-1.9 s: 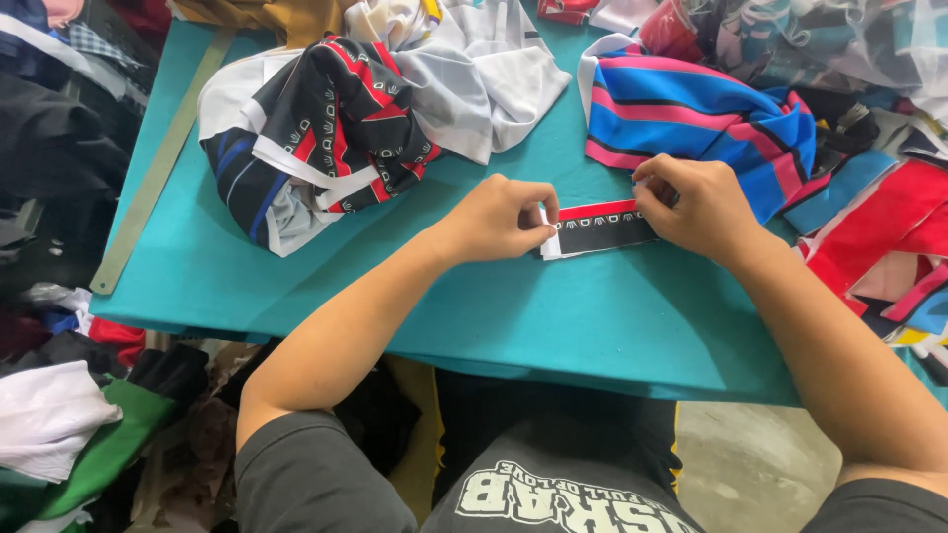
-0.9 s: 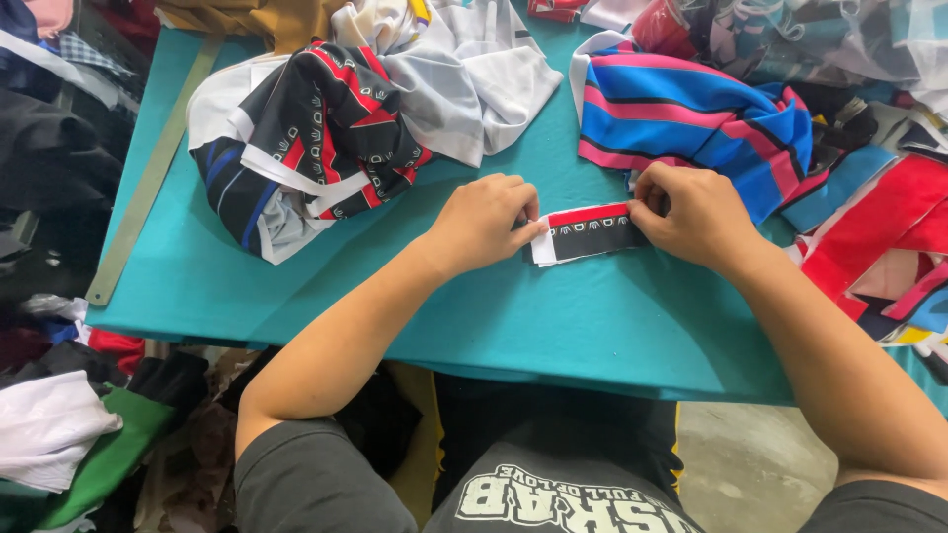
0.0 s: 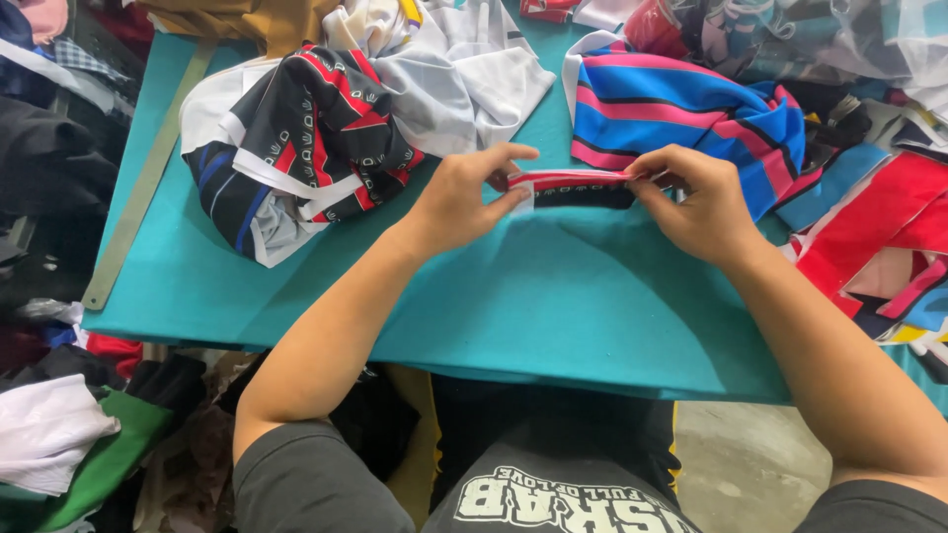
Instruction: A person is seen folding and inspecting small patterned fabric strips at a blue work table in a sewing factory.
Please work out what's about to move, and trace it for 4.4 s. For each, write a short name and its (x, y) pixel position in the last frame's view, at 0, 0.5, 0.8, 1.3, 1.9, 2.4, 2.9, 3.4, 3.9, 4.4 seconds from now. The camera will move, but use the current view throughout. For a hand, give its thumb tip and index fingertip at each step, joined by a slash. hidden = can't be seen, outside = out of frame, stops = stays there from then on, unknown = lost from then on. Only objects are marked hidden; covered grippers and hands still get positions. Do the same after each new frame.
black and red patterned fabric strip: (575, 190) (576, 183) (564, 209) (566, 229) (590, 212) (591, 216) (588, 241) (591, 255) stops
left hand: (522, 195)/(534, 161) (529, 175)/(529, 165) (529, 170)/(532, 166) (572, 230)/(584, 216) (558, 200)/(566, 191) (561, 184)/(566, 178) (580, 222)/(589, 213) (579, 215)/(583, 201) (585, 219)/(590, 211) (574, 220)/(563, 211)
right hand: (631, 181)/(628, 170) (637, 184)/(639, 174) (611, 246)/(592, 228) (568, 263)/(572, 207) (608, 213)/(603, 214) (608, 223)/(606, 223) (571, 243)/(575, 237) (581, 236)/(580, 248) (580, 228)/(568, 228) (586, 218)/(572, 222)

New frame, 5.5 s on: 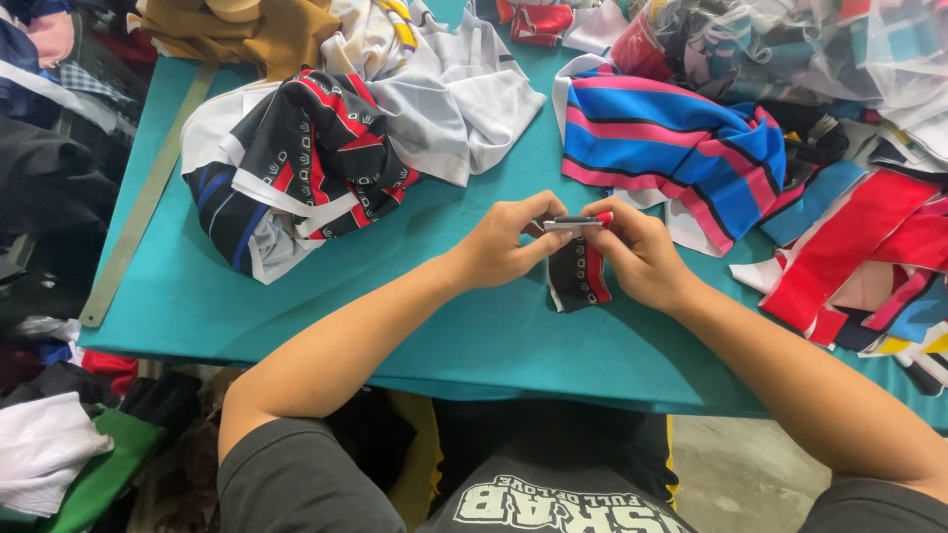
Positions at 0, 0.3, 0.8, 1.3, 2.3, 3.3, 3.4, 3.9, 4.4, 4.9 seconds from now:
black and red patterned fabric strip: (576, 265) (582, 255) (577, 227) (564, 244) (572, 230) (560, 241) (562, 238) (569, 220) (574, 214) (581, 237)
left hand: (572, 235)/(566, 230) (578, 241)/(578, 224) (558, 224)/(558, 219) (551, 244)/(553, 230) (544, 231)/(546, 219) (548, 212)/(546, 198) (546, 209)/(544, 197) (545, 215)/(543, 207) (535, 209)/(531, 196) (555, 272)/(571, 231)
right hand: (590, 226)/(573, 220) (604, 213)/(590, 211) (609, 204)/(603, 198) (586, 220)/(584, 209) (604, 222)/(591, 214) (574, 263)/(570, 266) (576, 257)/(575, 264) (610, 224)/(600, 220) (603, 226)/(600, 214) (617, 205)/(619, 195)

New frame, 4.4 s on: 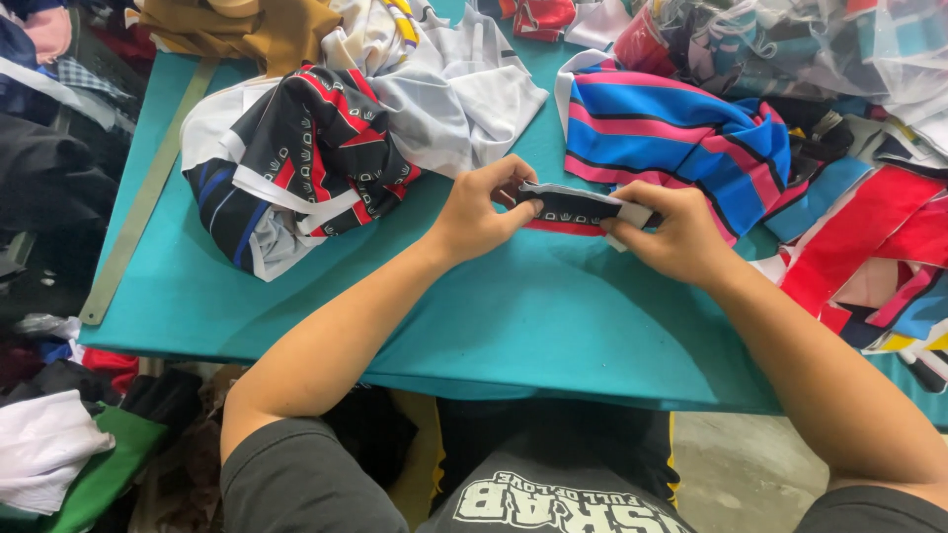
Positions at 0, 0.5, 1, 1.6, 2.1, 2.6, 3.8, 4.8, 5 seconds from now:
black and red patterned fabric strip: (576, 210) (584, 234) (587, 245) (575, 255) stops
left hand: (537, 206)/(533, 192) (558, 269)/(574, 228) (577, 266)/(574, 247) (568, 227)/(566, 219) (569, 217)/(573, 212) (570, 222)/(577, 215) (564, 225)/(569, 211) (565, 236)/(562, 228) (566, 235)/(566, 217)
right hand: (605, 223)/(603, 211) (619, 201)/(621, 192) (603, 215)/(601, 204) (586, 231)/(584, 217) (585, 226)/(585, 216) (586, 223)/(581, 220) (595, 224)/(581, 214) (588, 226)/(572, 207) (581, 229)/(577, 216)

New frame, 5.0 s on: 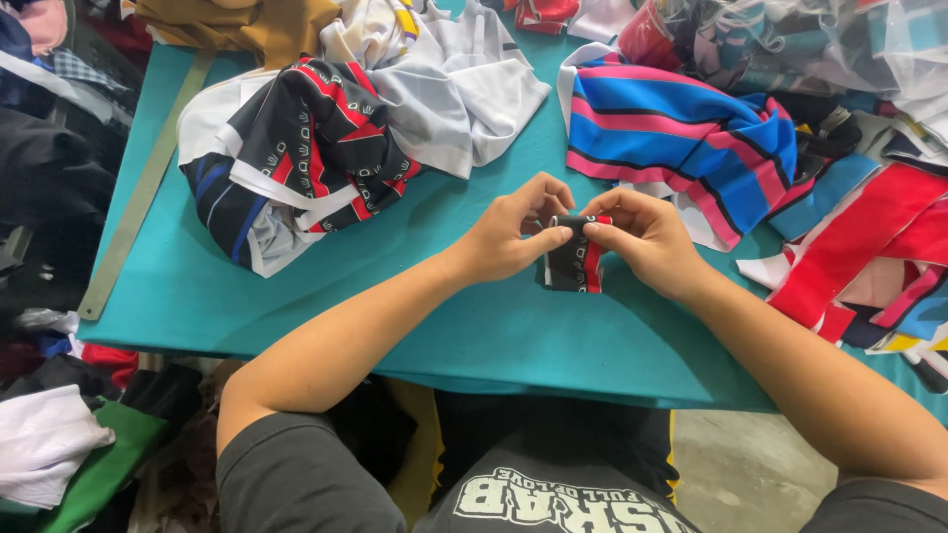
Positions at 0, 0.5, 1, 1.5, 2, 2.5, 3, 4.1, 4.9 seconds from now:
left hand: (568, 232)/(568, 214) (564, 227)/(573, 217) (561, 222)/(573, 213) (547, 214)/(574, 213) (550, 219)/(576, 215) (556, 217)/(575, 204) (570, 237)/(582, 218) (567, 236)/(571, 227) (572, 226)/(580, 215)

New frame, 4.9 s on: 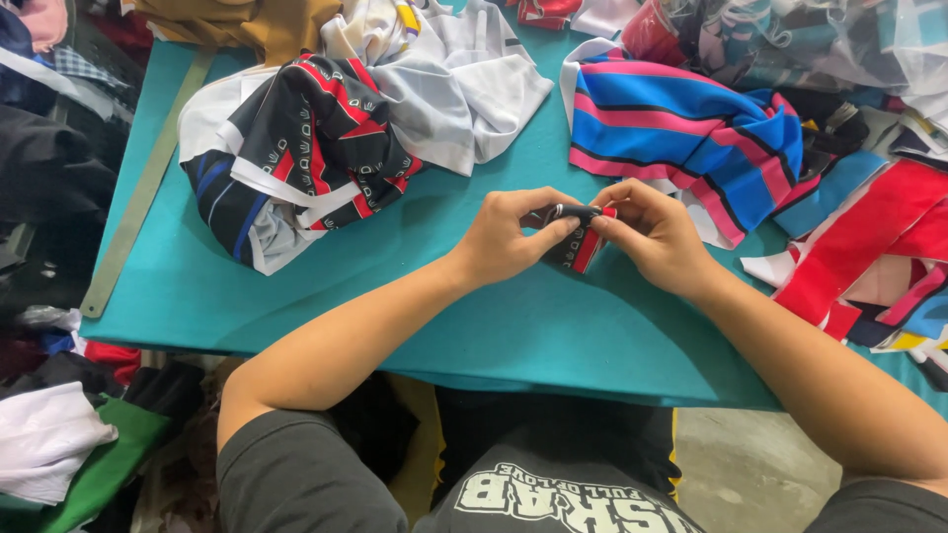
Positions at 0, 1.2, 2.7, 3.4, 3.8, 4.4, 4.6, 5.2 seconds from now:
black and red patterned fabric strip: (578, 237) (584, 265) (580, 236) (581, 234) (576, 238) (582, 235) (583, 233) (589, 246)
left hand: (575, 223)/(583, 211) (587, 244)/(603, 233) (568, 209)/(588, 198) (574, 219)/(577, 206) (574, 222)/(571, 207) (572, 225)/(575, 203) (570, 220)/(580, 207) (588, 252)/(592, 234)
right hand: (592, 221)/(589, 205) (584, 248)/(610, 152) (589, 219)/(579, 208) (586, 222)/(580, 207) (595, 222)/(584, 209) (589, 224)/(585, 205) (590, 223)/(588, 202) (579, 249)/(583, 171)

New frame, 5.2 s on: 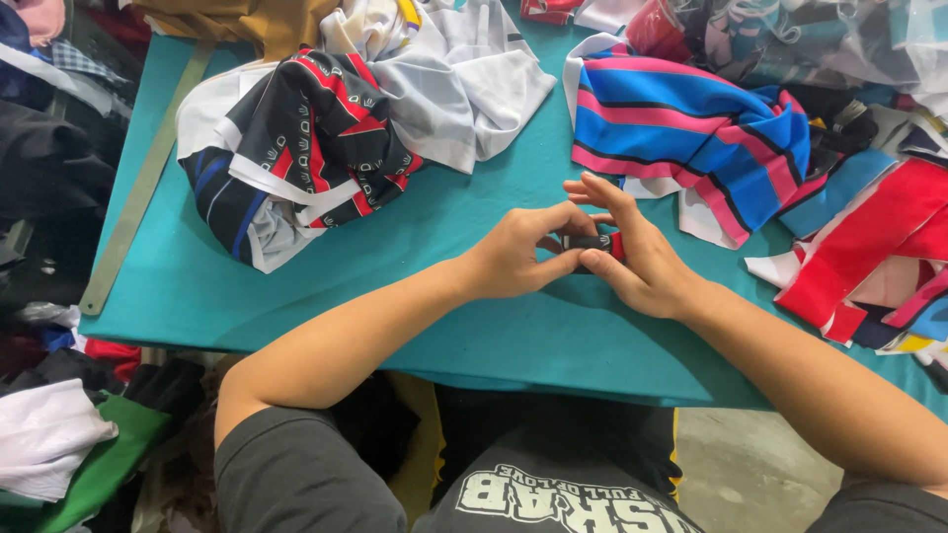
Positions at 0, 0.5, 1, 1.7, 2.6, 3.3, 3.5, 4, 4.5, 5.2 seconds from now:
black and red patterned fabric strip: (591, 246) (583, 231) (581, 226) (582, 228) (584, 222) (585, 216) (587, 220) (588, 215) (587, 214) (575, 228)
left hand: (590, 252)/(594, 233) (582, 234)/(591, 215) (575, 217)/(589, 187) (568, 212)/(591, 188) (567, 216)/(575, 199) (571, 220)/(567, 203) (576, 228)/(574, 203) (582, 220)/(584, 216) (581, 225)/(576, 206) (584, 236)/(580, 218)
right hand: (581, 249)/(586, 170) (576, 251)/(587, 171) (595, 227)/(581, 218) (594, 223)/(579, 215) (593, 223)/(592, 199) (593, 232)/(591, 195) (590, 225)/(586, 208) (587, 230)/(588, 206) (589, 228)/(590, 205) (591, 234)/(583, 217)

